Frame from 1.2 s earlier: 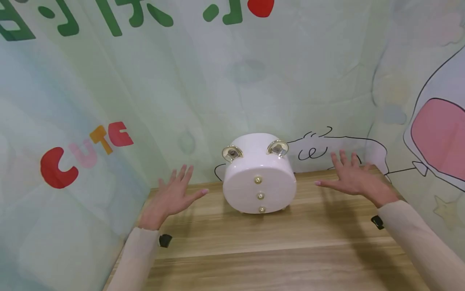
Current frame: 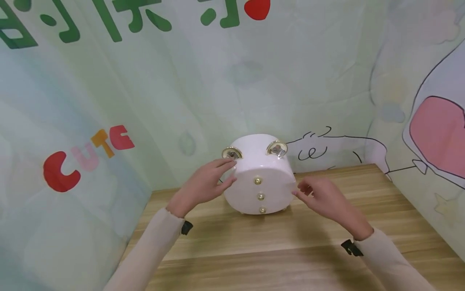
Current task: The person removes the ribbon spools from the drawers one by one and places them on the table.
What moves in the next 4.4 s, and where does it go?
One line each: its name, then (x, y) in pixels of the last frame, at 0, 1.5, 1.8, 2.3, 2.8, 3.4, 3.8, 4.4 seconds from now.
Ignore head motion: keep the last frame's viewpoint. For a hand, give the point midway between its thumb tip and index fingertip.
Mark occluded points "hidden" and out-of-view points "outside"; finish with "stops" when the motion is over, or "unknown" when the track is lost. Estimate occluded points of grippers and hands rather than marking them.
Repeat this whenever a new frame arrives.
white arched drawer with gold knob: (259, 180) (259, 180) (259, 179) (258, 179) (259, 179) (259, 183) (260, 188) (261, 200)
right hand: (286, 191) (247, 185) (247, 184) (247, 181) (247, 182) (248, 187) (250, 195) (251, 207)

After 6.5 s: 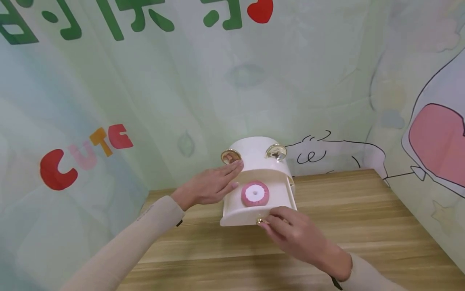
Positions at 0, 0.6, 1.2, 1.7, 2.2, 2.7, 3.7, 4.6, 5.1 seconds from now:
pink ribbon spool: (255, 194) (255, 194) (255, 194) (255, 194) (251, 200) (249, 199) (255, 199) (264, 194) (278, 186)
right hand: (253, 224) (256, 204) (253, 189) (244, 197) (239, 199) (239, 199) (244, 198) (257, 194) (268, 187)

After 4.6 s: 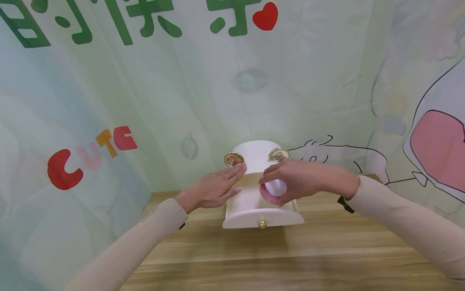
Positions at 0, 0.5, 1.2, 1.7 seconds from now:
pink ribbon spool: (275, 190) (286, 183) (306, 178) (313, 178)
right hand: (260, 196) (271, 189) (289, 181) (296, 181)

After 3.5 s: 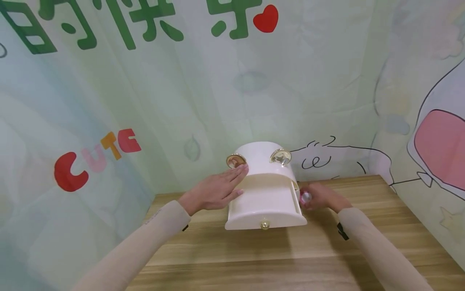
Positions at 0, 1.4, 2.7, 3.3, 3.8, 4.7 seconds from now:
white arched drawer with gold knob: (265, 213) (265, 213) (265, 213) (265, 213) (265, 211) (264, 191)
right hand: (293, 202) (294, 194) (291, 201) (255, 228) (254, 222) (251, 199)

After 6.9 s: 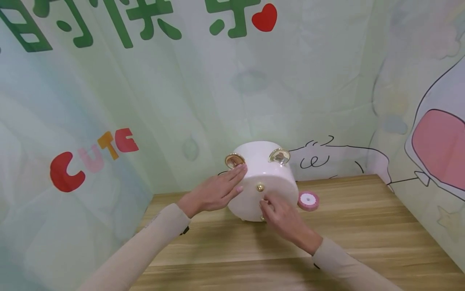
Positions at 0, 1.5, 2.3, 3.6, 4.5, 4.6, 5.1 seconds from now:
white rectangular drawer with gold knob: (259, 205) (260, 207) (264, 215) (267, 228) (266, 231) stops
right hand: (252, 205) (251, 205) (255, 221) (260, 238) (257, 241) (258, 242) (253, 247)

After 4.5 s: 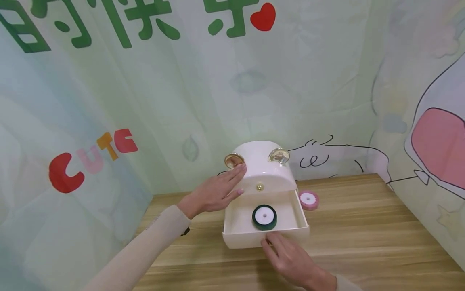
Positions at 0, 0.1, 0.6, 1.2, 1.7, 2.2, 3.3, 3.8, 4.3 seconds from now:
right hand: (257, 241) (257, 242) (253, 247) (256, 228) (252, 214) (249, 215) (249, 224) (252, 226) (256, 222)

